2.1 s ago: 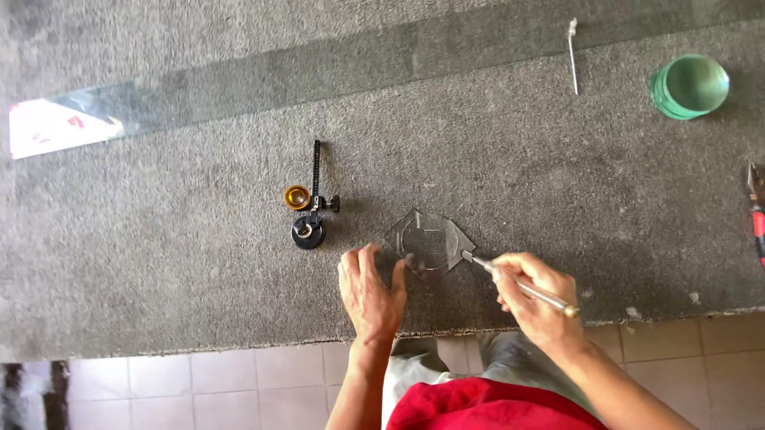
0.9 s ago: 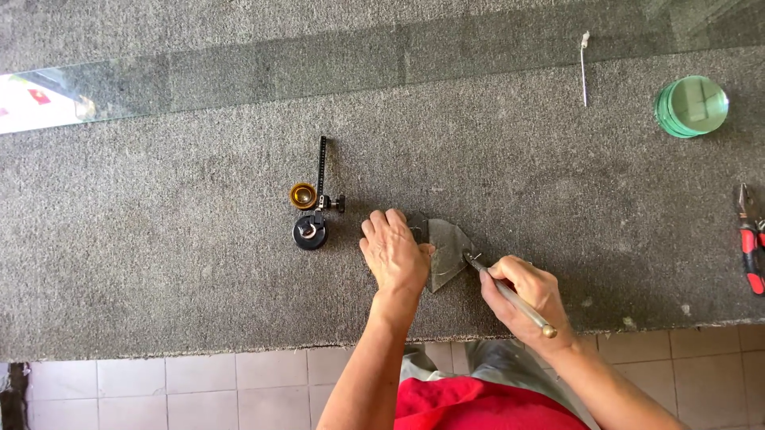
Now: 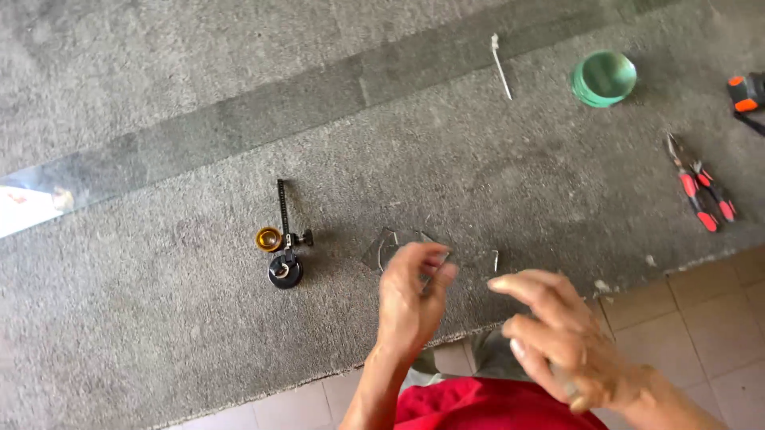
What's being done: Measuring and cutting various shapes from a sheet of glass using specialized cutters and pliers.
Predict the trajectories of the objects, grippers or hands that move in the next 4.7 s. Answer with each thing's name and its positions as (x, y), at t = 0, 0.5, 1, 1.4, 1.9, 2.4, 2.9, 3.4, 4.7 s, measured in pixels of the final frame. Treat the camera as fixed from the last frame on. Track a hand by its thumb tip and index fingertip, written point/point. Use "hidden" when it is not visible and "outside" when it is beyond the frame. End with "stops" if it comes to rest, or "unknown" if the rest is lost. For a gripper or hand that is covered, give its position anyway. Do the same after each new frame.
pen-style glass cutter: (559, 380) outside outside outside outside outside outside (493, 268) (572, 367)
small glass piece with scored circle: (397, 251) (397, 251) (397, 251) (397, 251) (397, 251) (397, 251) (397, 251) (400, 271) (496, 311)
left hand: (447, 273)/(433, 251) (568, 337)/(591, 330) (638, 378)/(642, 358) (612, 360)/(630, 348) (600, 352)/(611, 352) (571, 330)/(576, 340) (527, 326)/(525, 315) (387, 284)/(349, 262) (483, 288)/(482, 287)
right hand: (516, 343)/(515, 335) (606, 416)/(582, 371) outside/(612, 412) outside/(604, 414) outside/(599, 413) outside/(593, 407) (606, 419)/(580, 390) (483, 278)/(489, 254) (582, 369)/(563, 363)

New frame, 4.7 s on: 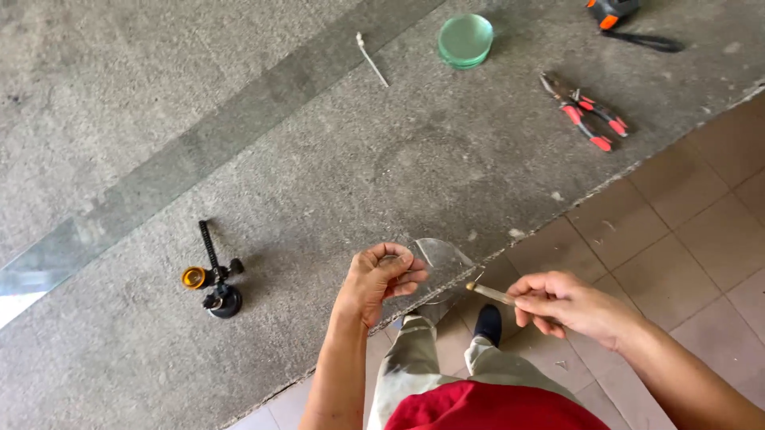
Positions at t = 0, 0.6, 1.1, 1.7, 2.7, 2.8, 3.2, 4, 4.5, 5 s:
pen-style glass cutter: (514, 301) (521, 294) (538, 305) (563, 312) (579, 276) (551, 256) (493, 266) (451, 266) (507, 262) (602, 268)
small glass piece with scored circle: (433, 272) (441, 274) (462, 274) (477, 272) (408, 240) (404, 236) (388, 221) (372, 213) (396, 216) (447, 231)
left hand: (409, 255)/(409, 255) (418, 256)/(418, 257) (438, 253)/(438, 255) (445, 254)/(443, 256) (382, 230)/(380, 231) (379, 227)/(372, 227) (377, 231)/(344, 211) (383, 229)/(347, 211) (405, 232)/(379, 195) (430, 243)/(428, 242)
right hand: (519, 299)/(509, 300) (523, 300)/(512, 307) (543, 300)/(532, 307) (571, 308)/(558, 308) (570, 259)/(560, 283) (539, 246)/(522, 260) (465, 257)/(472, 259) (433, 254)/(443, 256) (479, 273)/(476, 261) (605, 271)/(579, 265)

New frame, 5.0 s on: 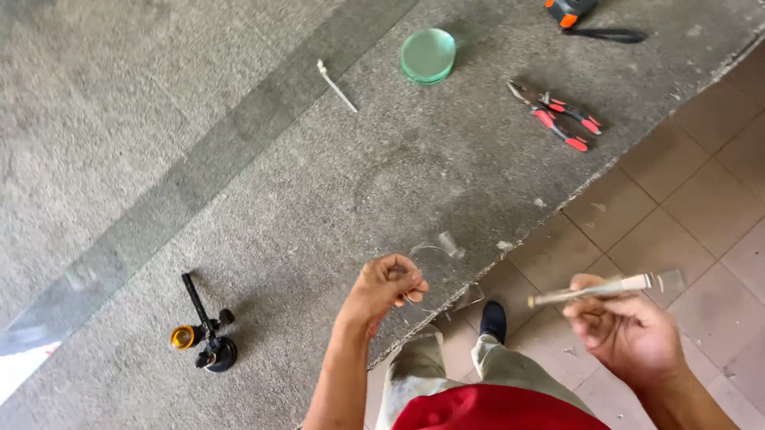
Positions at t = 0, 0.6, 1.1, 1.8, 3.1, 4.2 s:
pen-style glass cutter: (598, 290) (631, 324) (637, 327) (497, 234) (394, 193) (394, 193)
small glass piece with scored circle: (433, 272) (484, 304) (487, 296) (418, 268) (401, 282) (409, 278)
red-handled pliers: (553, 115) (553, 115) (553, 115) (553, 115) (454, 347) (463, 337)
left hand: (419, 277)/(417, 276) (477, 289)/(474, 292) (480, 285)/(475, 289) (411, 269)/(405, 256) (404, 281)/(355, 237) (409, 277)/(357, 229)
right hand: (600, 293)/(574, 286) (591, 293)/(567, 308) (600, 297)/(575, 307) (495, 230)/(504, 215) (471, 373)/(460, 362) (481, 364)/(472, 345)

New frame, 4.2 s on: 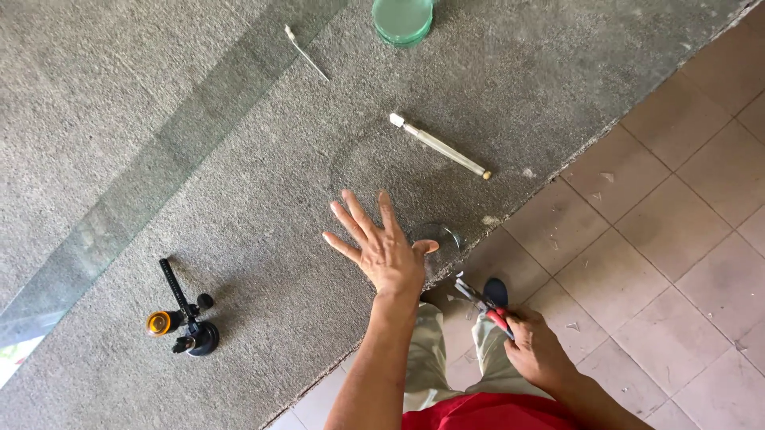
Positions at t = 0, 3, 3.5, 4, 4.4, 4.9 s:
pen-style glass cutter: (440, 146) (440, 146) (449, 158) (455, 166) (460, 172) (459, 195)
red-handled pliers: (490, 308) (546, 151) (545, 152) (543, 154) (542, 155) (617, 29)
stack of green glass discs: (402, 18) (445, 57) outside outside outside outside
right hand: (508, 335)/(498, 316) (466, 89)/(425, 44) outside outside (539, 188)/(558, 144) outside

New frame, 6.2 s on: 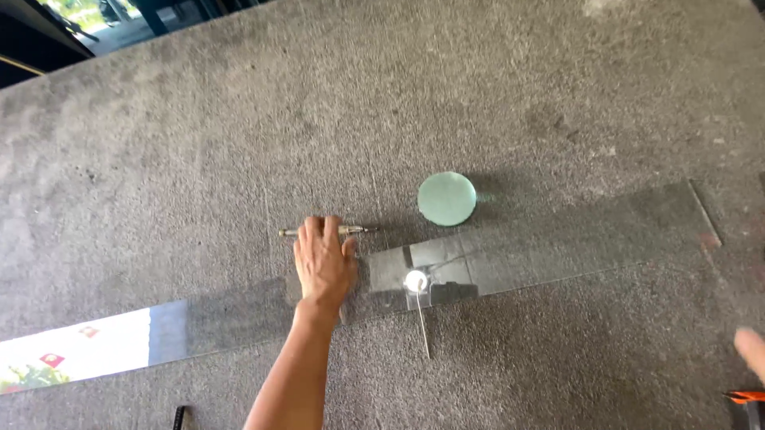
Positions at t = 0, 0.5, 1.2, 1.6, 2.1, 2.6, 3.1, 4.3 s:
black and orange tape measure: (748, 408) (599, 212) (535, 160) stops
thin white swab stick: (423, 322) (409, 300) (381, 362) (460, 235) (471, 203) stops
black circle cutter with gold knob: (178, 420) (178, 420) (178, 420) (178, 420) outside outside outside (254, 340)
long glass strip: (287, 308) (287, 308) (287, 308) (287, 308) (287, 308) (285, 328) (230, 415) outside
left hand: (345, 245)/(340, 225) (418, 303)/(408, 306) (398, 366)/(397, 369) (390, 363)/(367, 352) unknown
right hand: (712, 318)/(733, 309) (584, 234)/(614, 187) (449, 383)/(436, 375) (475, 264)/(478, 265) (436, 268)/(439, 246) (391, 293)/(398, 257) (364, 353)/(396, 340) (454, 426)/(457, 416)

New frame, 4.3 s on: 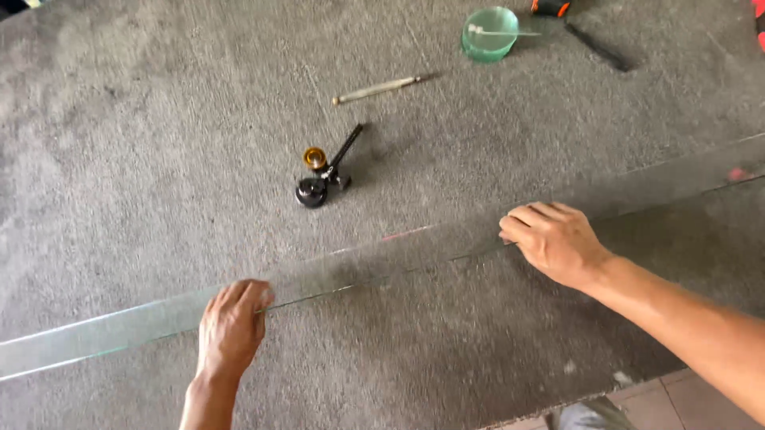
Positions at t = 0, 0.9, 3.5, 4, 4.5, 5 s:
black circle cutter with gold knob: (325, 174) (325, 174) (325, 174) (325, 174) (340, 167) (687, 268)
long glass strip: (382, 258) outside (446, 355) (376, 346) (428, 342) (428, 342)
right hand: (507, 241)/(508, 233) (592, 403)/(588, 399) (703, 276)/(722, 273) (668, 271)/(697, 262) (692, 308)/(715, 290) outside/(727, 262)

